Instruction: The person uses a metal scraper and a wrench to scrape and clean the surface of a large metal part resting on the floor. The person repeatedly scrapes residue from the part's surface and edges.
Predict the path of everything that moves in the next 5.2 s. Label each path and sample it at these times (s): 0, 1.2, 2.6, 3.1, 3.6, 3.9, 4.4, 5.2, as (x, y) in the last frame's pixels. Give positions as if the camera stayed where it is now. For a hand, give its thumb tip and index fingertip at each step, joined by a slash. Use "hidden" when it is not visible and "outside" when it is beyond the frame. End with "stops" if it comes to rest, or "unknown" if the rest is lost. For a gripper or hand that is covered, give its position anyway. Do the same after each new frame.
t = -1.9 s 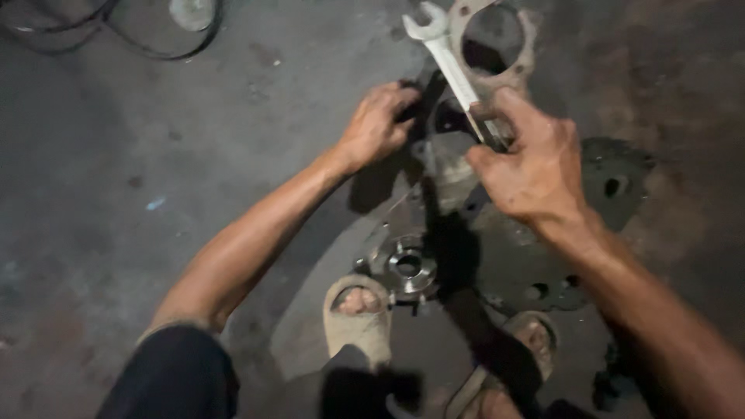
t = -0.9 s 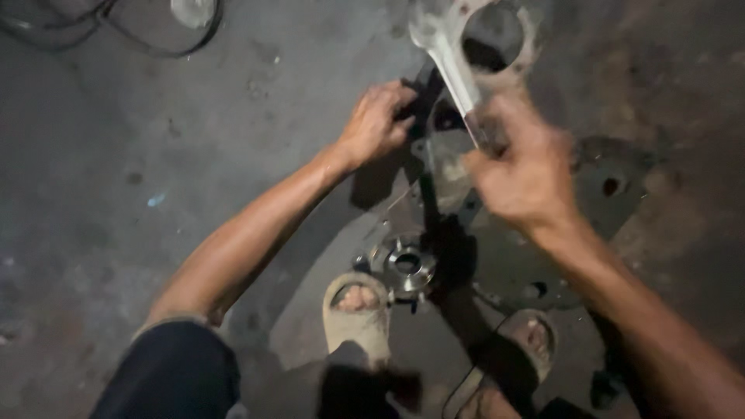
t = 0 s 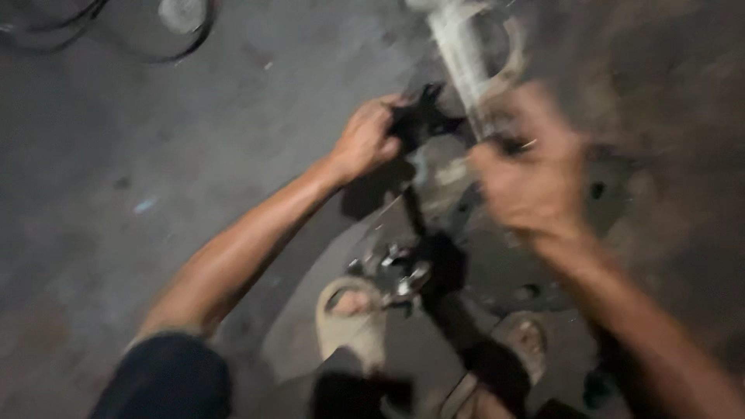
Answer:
silver open-end wrench: (470, 77) (470, 86) (472, 95) (461, 103) (480, 85) (479, 76) (498, 61) (452, 84)
left hand: (410, 124)/(415, 94) (409, 138)/(407, 120) (402, 128)/(407, 91) (409, 129)/(410, 101) (403, 123)/(406, 91) (398, 127)/(401, 102) (401, 142)/(405, 115) (404, 127)/(408, 103)
right hand: (489, 124)/(495, 90) (483, 149)/(488, 119) (501, 146)/(505, 129) (489, 146)/(495, 137) (481, 148)/(494, 117) (478, 139)/(494, 114) (488, 135)/(497, 113) (487, 141)/(492, 107)

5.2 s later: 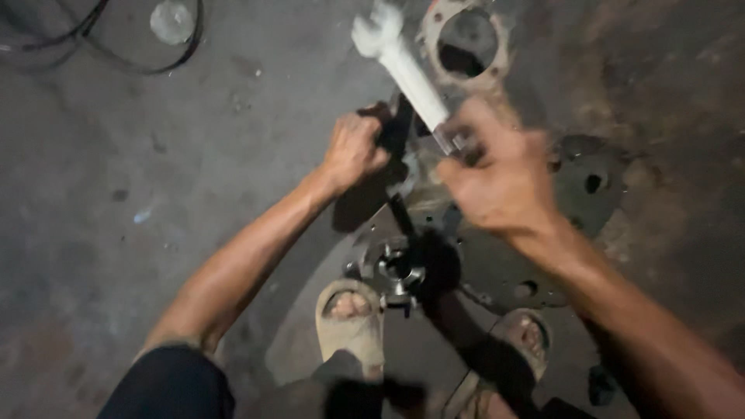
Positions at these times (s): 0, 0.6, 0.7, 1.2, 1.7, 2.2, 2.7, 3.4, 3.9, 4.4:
silver open-end wrench: (424, 100) (542, 79) (537, 82) (510, 93) (518, 96) (512, 101) (494, 110) (471, 87) (422, 114) (441, 131)
flat black metal scraper: (399, 126) (400, 93) (398, 87) (392, 66) (360, 54) (397, 69) (389, 96) (406, 111) (401, 133) (367, 180)
left hand: (389, 140)/(392, 117) (397, 119)/(387, 109) (398, 116)/(387, 108) (390, 120)/(385, 76) (376, 79)/(390, 67) (402, 102)/(379, 71) (402, 112)/(378, 71) (385, 132)/(407, 109) (397, 136)/(412, 103) (379, 189)/(370, 183)
right hand: (460, 152)/(463, 119) (538, 141)/(569, 120) (543, 142)/(571, 118) (534, 162)/(556, 131) (542, 171)/(561, 139) (537, 177)/(559, 136) (518, 169)/(532, 122) (471, 151)/(464, 92) (459, 176)/(447, 130) (475, 187)/(459, 141)

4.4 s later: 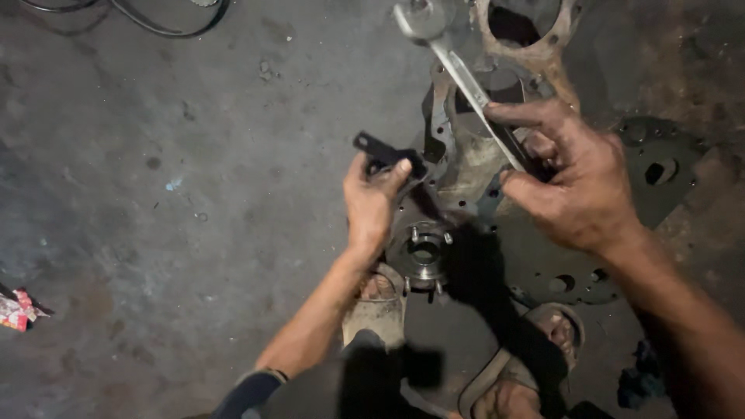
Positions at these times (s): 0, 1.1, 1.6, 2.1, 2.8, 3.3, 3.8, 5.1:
silver open-end wrench: (480, 105) (399, 189) (440, 235) (423, 256) (432, 248) (438, 247) (447, 234) (561, 75)
flat black metal scraper: (391, 157) (393, 214) (406, 194) (401, 191) (401, 187) (404, 192) hidden (444, 64)
left hand: (404, 167)/(394, 161) (418, 196)/(411, 184) (413, 198)/(412, 186) (411, 188)/(408, 180) (407, 186)/(407, 177) (414, 187)/(416, 179) (418, 191)/(418, 180) (435, 85)/(444, 67)
right hand: (513, 171)/(500, 118) (454, 240)/(432, 213) (478, 295)/(443, 253) (477, 300)/(462, 285) (483, 305)/(454, 275) (479, 308)/(459, 273) (484, 293)/(458, 261) (586, 137)/(592, 91)

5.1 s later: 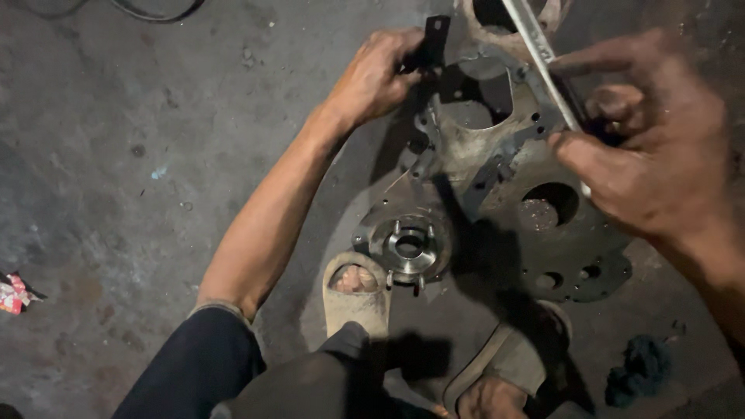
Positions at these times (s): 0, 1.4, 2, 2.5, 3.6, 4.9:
silver open-end wrench: (542, 61) (458, 72) (500, 101) (499, 122) (484, 122) (483, 138)
flat black metal scraper: (431, 49) (419, 77) (339, 102) (339, 100) (333, 101) (332, 101)
left hand: (421, 71)/(431, 52) (404, 95)/(428, 78) (357, 106)/(361, 114) (352, 105)/(357, 112) (349, 100)/(355, 104) (347, 92)/(353, 97)
right hand: (568, 128)/(574, 78) (495, 139)/(496, 89) (513, 144)/(525, 142) (511, 140)/(532, 148) (530, 148)/(532, 141) (514, 156)/(534, 159)

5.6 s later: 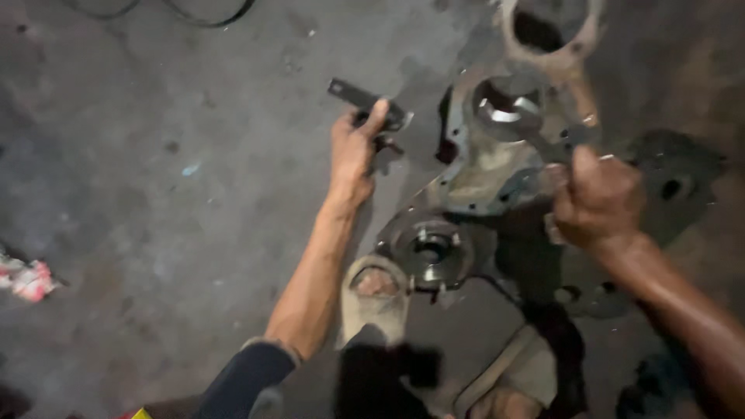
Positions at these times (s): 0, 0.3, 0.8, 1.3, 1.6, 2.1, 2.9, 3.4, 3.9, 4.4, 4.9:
silver open-end wrench: (542, 144) (546, 151) (542, 171) (534, 166) (539, 168) (527, 151) (503, 143) (509, 146) (536, 105) (517, 77) (487, 92)
flat black metal scraper: (368, 104) (375, 104) (364, 107) (368, 107) (363, 111) (362, 109) (365, 112) (372, 109) (429, 77) (458, 72) (453, 84)
left hand: (372, 122)/(372, 126) (390, 105)/(395, 111) (368, 117)/(374, 125) (373, 110)/(380, 118) (362, 120)/(368, 129) (376, 107)/(380, 114) (378, 110)/(386, 117) (390, 100)/(396, 107) (442, 86)/(436, 81) (437, 93)/(457, 78) (435, 107)/(440, 90)
right hand: (538, 167)/(561, 183) (538, 173)/(567, 191) (550, 173)/(563, 181) (556, 170)/(563, 170) (537, 171)/(553, 160) (559, 165)/(556, 165) (521, 170)/(537, 169) (531, 162)/(541, 159) (544, 149)/(545, 85) (542, 91)/(538, 34) (533, 107)/(527, 40)

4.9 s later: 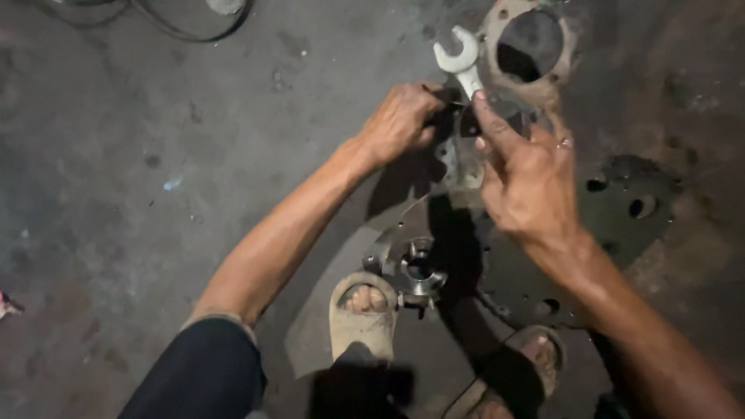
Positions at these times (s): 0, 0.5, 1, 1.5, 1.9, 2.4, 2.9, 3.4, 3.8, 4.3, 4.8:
silver open-end wrench: (487, 112) (486, 111) (516, 104) (522, 119) (494, 145) (513, 129) (522, 97) (545, 86) (501, 82) (641, 31) outside
flat black metal scraper: (445, 100) (448, 108) (454, 106) (454, 97) (450, 106) (461, 101) (464, 91) (477, 78) (454, 87) (438, 53) (419, 41)
left hand: (426, 122)/(432, 105) (436, 120)/(458, 81) (438, 119)/(457, 97) (445, 114)/(465, 84) (441, 116)/(462, 73) (439, 122)/(460, 77) (435, 114)/(457, 76) (448, 112)/(464, 72) (439, 108)/(448, 80) (451, 88)/(448, 80) (452, 65)/(446, 72)
right hand: (529, 128)/(526, 66) (473, 152)/(478, 106) (485, 135)/(501, 73) (513, 167)/(526, 110) (489, 190)/(495, 139) (503, 153)/(515, 122) (510, 130)/(516, 102) (533, 97)/(539, 78) (514, 112)/(514, 86) (533, 67)/(540, 30) (687, 145)/(699, 115)

